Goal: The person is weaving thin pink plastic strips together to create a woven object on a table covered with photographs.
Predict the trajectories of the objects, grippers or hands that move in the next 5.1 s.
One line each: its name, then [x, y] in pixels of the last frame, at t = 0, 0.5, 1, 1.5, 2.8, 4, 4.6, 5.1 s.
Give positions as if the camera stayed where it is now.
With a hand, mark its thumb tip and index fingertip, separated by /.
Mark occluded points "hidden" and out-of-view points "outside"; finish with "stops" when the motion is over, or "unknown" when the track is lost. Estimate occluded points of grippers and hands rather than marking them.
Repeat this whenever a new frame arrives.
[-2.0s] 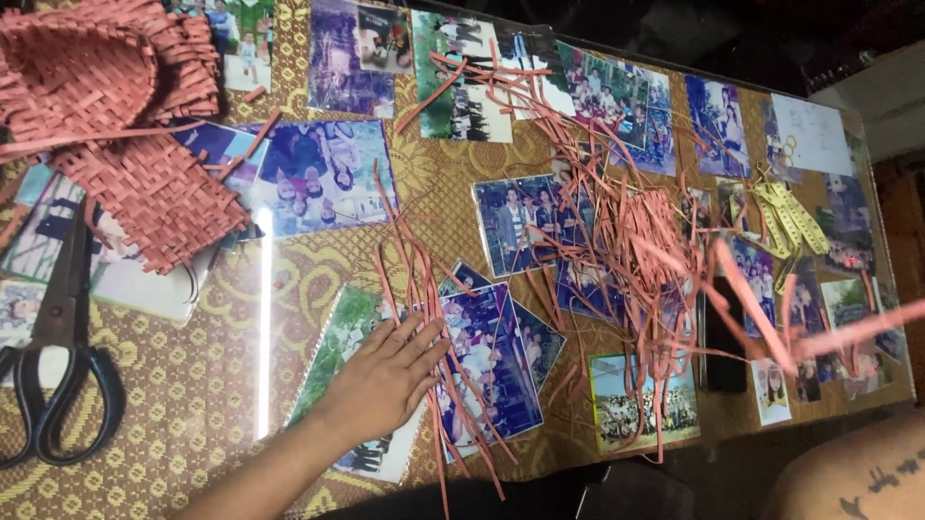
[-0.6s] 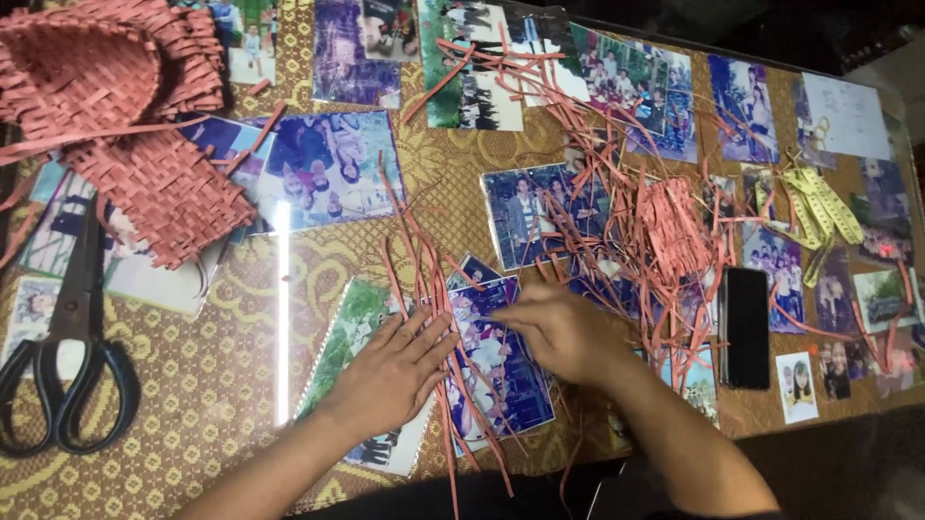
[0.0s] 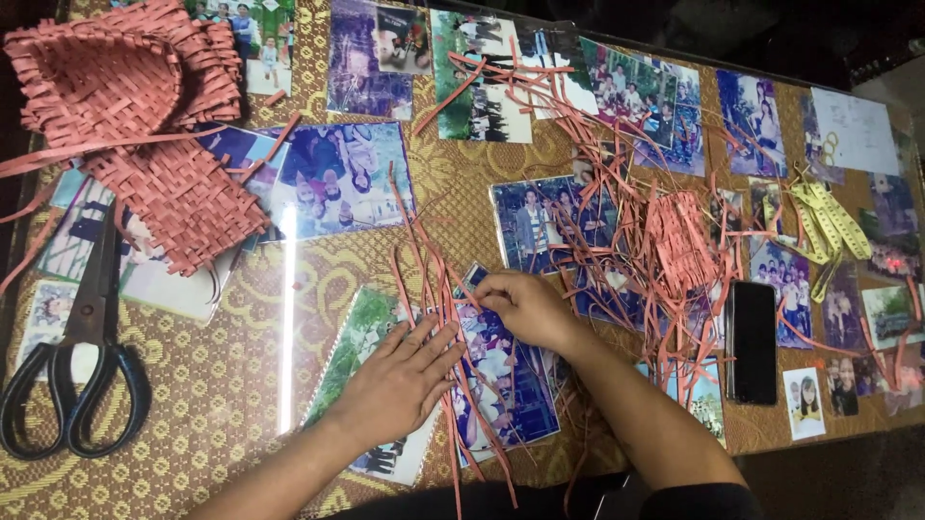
right hand: [485, 297]/[473, 298] [472, 299]/[462, 305] [468, 306]/[460, 307] [469, 311]/[471, 314] [458, 310]/[462, 313] [461, 300]/[451, 307] [468, 392]/[478, 360] [484, 360]/[475, 339]

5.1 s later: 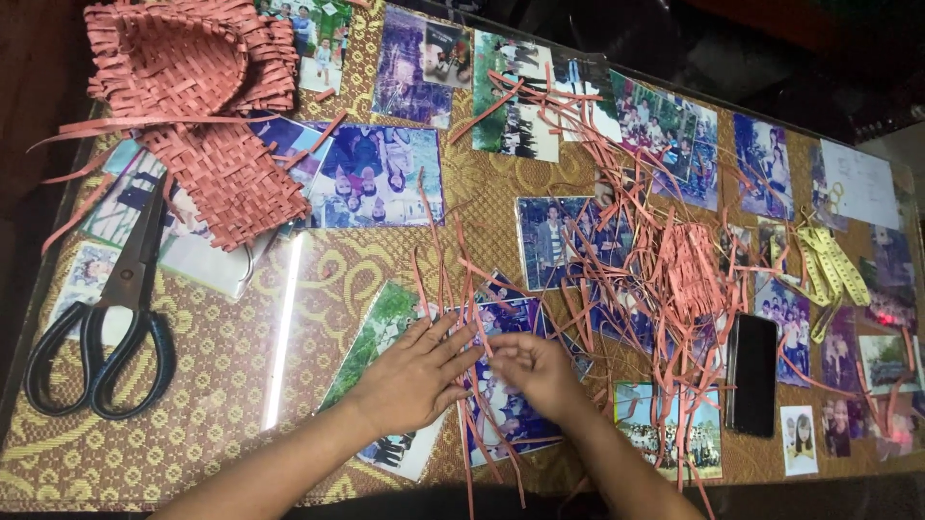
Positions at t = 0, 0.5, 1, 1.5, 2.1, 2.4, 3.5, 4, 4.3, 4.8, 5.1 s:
right hand: [495, 362]/[487, 342] [484, 355]/[495, 353] [478, 374]/[484, 362] [497, 395]/[490, 369] [483, 397]/[473, 370] [484, 398]/[468, 379] [469, 416]/[463, 391] [474, 381]/[480, 351] [479, 375]/[479, 346] [485, 339]/[504, 317] [484, 326]/[497, 283]

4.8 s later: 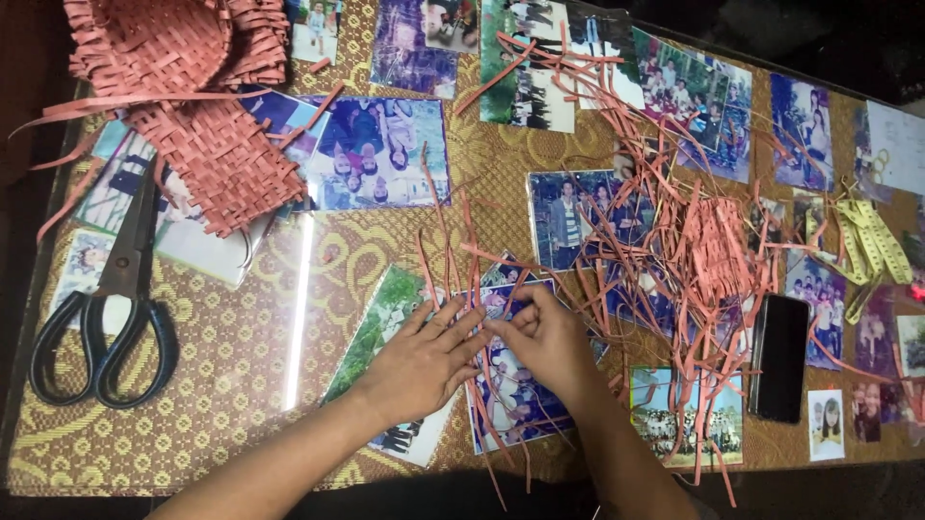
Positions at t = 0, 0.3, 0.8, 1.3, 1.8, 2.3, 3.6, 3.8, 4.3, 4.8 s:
right hand: [498, 325]/[518, 302] [496, 312]/[509, 267] [495, 315]/[494, 310] [485, 309]/[491, 303] [492, 323]/[498, 321] [519, 387]/[511, 367] [504, 396]/[495, 363] [552, 328]/[540, 320] [517, 256]/[504, 249] [487, 268]/[479, 259]

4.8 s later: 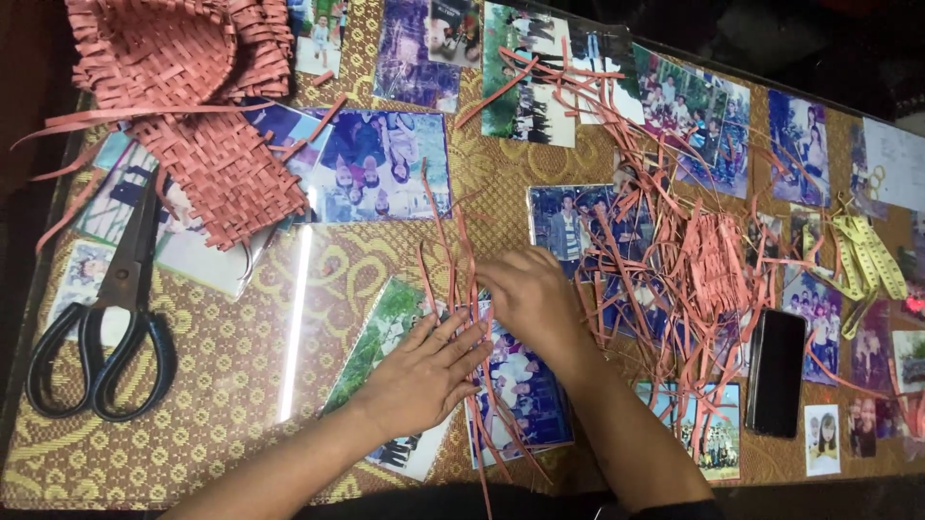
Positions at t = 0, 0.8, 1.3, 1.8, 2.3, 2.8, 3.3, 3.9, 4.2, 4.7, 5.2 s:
right hand: [481, 280]/[474, 271] [522, 321]/[511, 310] [506, 310]/[519, 331] [501, 315]/[491, 328] [508, 308]/[486, 319] [496, 306]/[488, 317] [493, 301]/[486, 315] [508, 305]/[496, 315] [513, 302]/[492, 307] [522, 308]/[520, 326] [513, 297]/[505, 316]

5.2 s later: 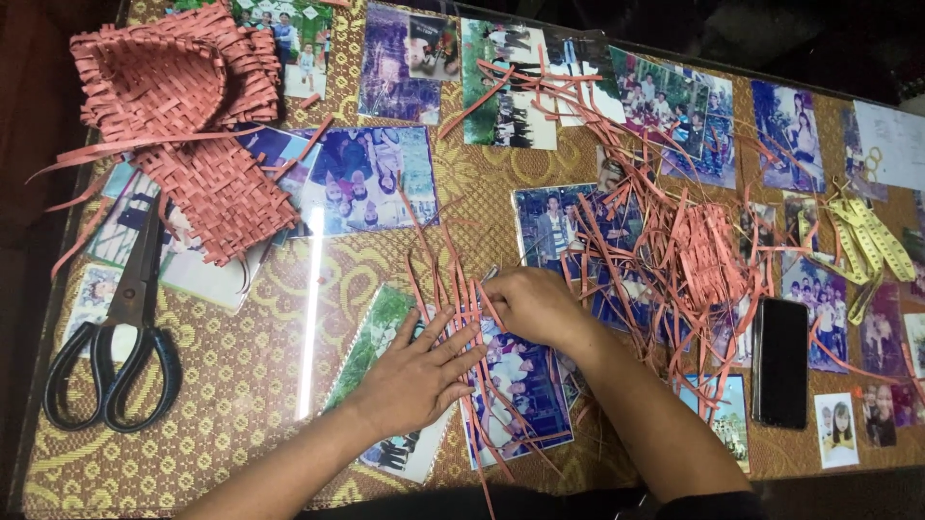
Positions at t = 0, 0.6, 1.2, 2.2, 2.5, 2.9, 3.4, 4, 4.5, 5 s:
left hand: [474, 390]/[487, 347] [469, 392]/[484, 351] [469, 391]/[481, 359] [466, 390]/[483, 350] [466, 390]/[482, 351] [469, 389]/[486, 349] [469, 392]/[487, 351] [470, 396]/[487, 354] [471, 387]/[465, 383] [471, 391]/[484, 352]
right hand: [506, 298]/[498, 317] [513, 287]/[499, 287] [444, 317]/[431, 321] [429, 326]/[430, 316] [448, 312]/[446, 317] [505, 327]/[497, 307] [492, 307]/[491, 315] [478, 307]/[463, 302] [432, 325]/[446, 331] [432, 323]/[437, 320]

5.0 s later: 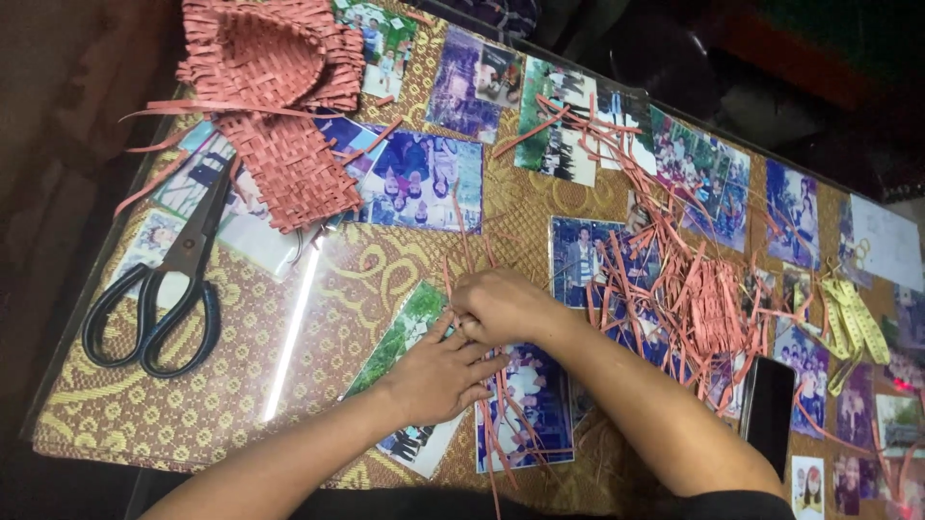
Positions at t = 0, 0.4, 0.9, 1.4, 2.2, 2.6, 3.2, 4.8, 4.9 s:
right hand: [468, 323]/[472, 321] [464, 317]/[462, 321] [519, 330]/[512, 323] [529, 322]/[526, 315] [523, 331]/[519, 309] [532, 320]/[520, 319] [535, 345]/[538, 349] [649, 298]/[645, 291] [634, 278]/[630, 275]

